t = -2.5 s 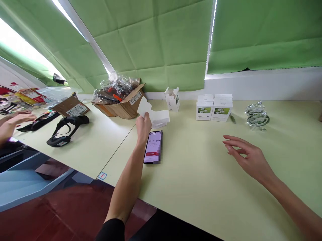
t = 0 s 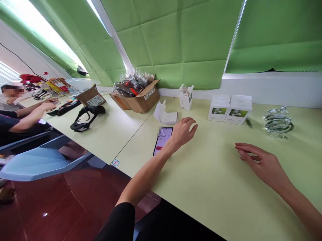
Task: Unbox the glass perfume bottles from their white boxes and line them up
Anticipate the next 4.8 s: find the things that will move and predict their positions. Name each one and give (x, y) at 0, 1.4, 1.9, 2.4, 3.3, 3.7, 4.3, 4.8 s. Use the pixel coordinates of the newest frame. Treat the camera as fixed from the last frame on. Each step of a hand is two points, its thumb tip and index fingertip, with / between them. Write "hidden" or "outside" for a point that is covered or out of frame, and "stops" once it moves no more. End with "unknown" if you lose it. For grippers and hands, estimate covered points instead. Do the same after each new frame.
white perfume box with green picture: (218, 111) (227, 133) (239, 160) (236, 157) (237, 161) (235, 160) (235, 160) (234, 156)
left hand: (197, 125)/(197, 124) (220, 134)/(223, 129) (234, 164)/(232, 154) (229, 163)/(229, 157) (223, 160)/(228, 154) (224, 161)/(229, 154) (223, 160)/(229, 153) (219, 157)/(224, 150)
right hand: (240, 152)/(236, 149) (253, 148)/(246, 144) (241, 162)/(240, 152) (241, 162)/(241, 154) (242, 167)/(242, 157) (242, 166)/(241, 156) (243, 163)/(239, 157) (243, 163)/(251, 176)

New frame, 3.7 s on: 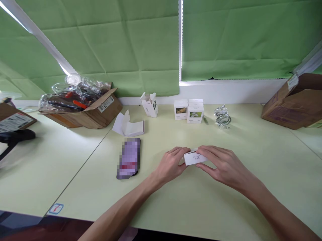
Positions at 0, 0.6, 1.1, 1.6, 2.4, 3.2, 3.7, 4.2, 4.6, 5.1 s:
white perfume box with green picture: (195, 158) (195, 158) (194, 155) (196, 156) (193, 152) (190, 153) (189, 152) (188, 151) stops
left hand: (189, 161)/(192, 153) (188, 160)/(191, 152) (185, 158)/(188, 151) (185, 157)/(187, 150) (178, 156)/(185, 149) (183, 154)/(186, 149) (186, 158)/(189, 152) (188, 160)/(195, 151) (187, 159)/(194, 152) (186, 158)/(192, 151)
right hand: (199, 163)/(197, 154) (199, 160)/(196, 156) (198, 160)/(206, 170) (213, 146)/(208, 145) (192, 168)/(186, 165) (198, 158)/(202, 165) (194, 156)/(199, 160) (196, 154)/(195, 158) (194, 154)/(193, 160) (194, 154)/(195, 160)

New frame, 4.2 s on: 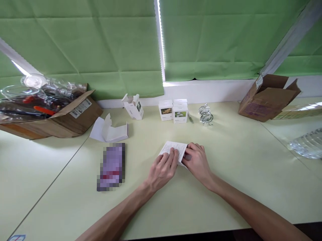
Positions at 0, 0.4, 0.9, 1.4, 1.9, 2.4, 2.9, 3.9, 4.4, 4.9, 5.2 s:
white perfume box with green picture: (174, 151) (173, 151) (173, 150) (172, 147) (171, 148) (172, 147) (171, 148) (171, 146) (160, 135) stops
small shiny bottle cap: hidden hidden hidden (187, 150) (187, 150) (197, 145) hidden hidden hidden hidden hidden
clear glass perfume bottle: hidden hidden hidden hidden hidden hidden hidden (179, 146) (187, 146) (181, 157) (176, 162)
left hand: (174, 160)/(180, 150) (174, 159)/(180, 151) (172, 158)/(178, 151) (168, 153)/(173, 146) (169, 152)/(173, 146) (166, 151)/(171, 145) (171, 154)/(175, 146) (167, 151)/(171, 144) (162, 143)/(153, 132) (188, 172)/(177, 147) (179, 168)/(182, 152)
right hand: (182, 153)/(181, 157) (181, 153)/(180, 159) (180, 153)/(181, 160) (184, 151)/(183, 151) (183, 152)/(181, 149) (197, 147)/(196, 147) (184, 150)/(183, 150) (185, 148)/(184, 148) (193, 144)/(192, 144) (186, 153)/(185, 155) (181, 156)/(180, 156)

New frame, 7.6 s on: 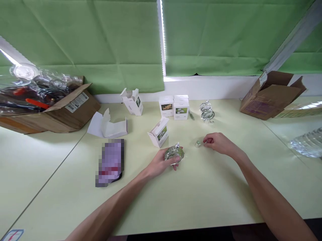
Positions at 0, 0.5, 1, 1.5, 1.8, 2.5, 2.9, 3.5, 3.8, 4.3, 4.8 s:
white perfume box with green picture: (159, 134) (159, 134) (159, 134) (159, 134) (159, 134) (159, 134) (159, 134) (159, 130) (174, 141) (179, 147) (168, 137)
small shiny bottle cap: (198, 143) (198, 143) (207, 137) (217, 132) stops
clear glass perfume bottle: (174, 154) (179, 138) (201, 124) (211, 122) stops
white folded cardboard insert: hidden hidden hidden hidden hidden hidden hidden hidden hidden (182, 149) (186, 132)
left hand: (182, 158)/(183, 152) (186, 139)/(183, 136) (206, 126)/(205, 121) (216, 125)/(215, 121) (216, 126)/(214, 121) (203, 122)/(202, 119) (199, 138)/(200, 138) (163, 135)/(149, 123) (163, 145)/(170, 137) (168, 147)/(177, 141) (159, 140)/(162, 132)
right hand: (206, 144)/(204, 145) (206, 146)/(200, 141) (210, 136)/(206, 138) (222, 131)/(215, 133) (222, 132)/(215, 132) (217, 132)/(211, 129) (215, 133)/(215, 133) (216, 126)/(215, 128) (202, 138)/(199, 135) (190, 149)/(185, 153) (208, 139)/(205, 138)

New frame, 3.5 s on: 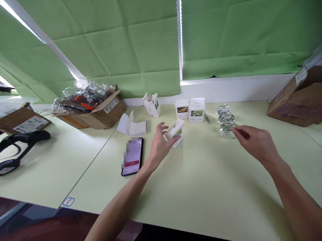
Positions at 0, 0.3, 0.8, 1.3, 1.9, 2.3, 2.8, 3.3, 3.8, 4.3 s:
white perfume box with green picture: (175, 131) (188, 143) (193, 148) (183, 138) (166, 126) stops
white folded cardboard insert: hidden hidden (197, 150) (202, 134) (210, 141) (206, 146) (195, 141) (193, 133) (127, 103) (128, 116)
left hand: (178, 136)/(166, 124) (178, 146)/(185, 138) (183, 148)/(192, 143) (174, 140)/(177, 133) (168, 129)/(150, 116) (206, 167)/(199, 139) (184, 137)/(190, 138) (179, 133)/(183, 136) (133, 116)/(137, 123) (124, 124)/(126, 131)
right hand: (234, 130)/(234, 133) (217, 141)/(214, 139) (205, 152)/(199, 155) (224, 142)/(220, 142) (223, 134)/(222, 137) (214, 137)/(213, 141) (208, 144)/(208, 142) (211, 140)/(212, 132) (215, 139)/(212, 135) (212, 141)/(211, 141)

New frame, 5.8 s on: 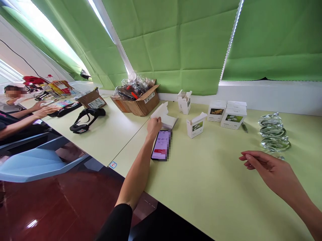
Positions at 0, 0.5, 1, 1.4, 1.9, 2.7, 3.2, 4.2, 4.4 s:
white perfume box with green picture: (196, 126) (196, 126) (198, 127) (194, 111) (187, 104) (192, 105) stops
white perfume box with green picture: (233, 118) (233, 118) (233, 118) (233, 118) (233, 118) (236, 117) (233, 132) (232, 162) (234, 165)
left hand: (160, 118)/(161, 125) (157, 113)/(155, 113) (197, 138)/(191, 132) (193, 121)/(188, 120) (196, 112)/(187, 113) (232, 121)/(232, 113) (230, 137)/(230, 131) (231, 169)/(226, 157) (232, 171)/(227, 159)
right hand: (247, 156)/(243, 156) (246, 157)/(242, 156) (247, 157)/(243, 157) (246, 157)/(242, 158) (245, 157)/(240, 159) (246, 157)/(240, 159) (257, 153)/(249, 149) (239, 168)/(238, 158) (240, 171)/(239, 160)

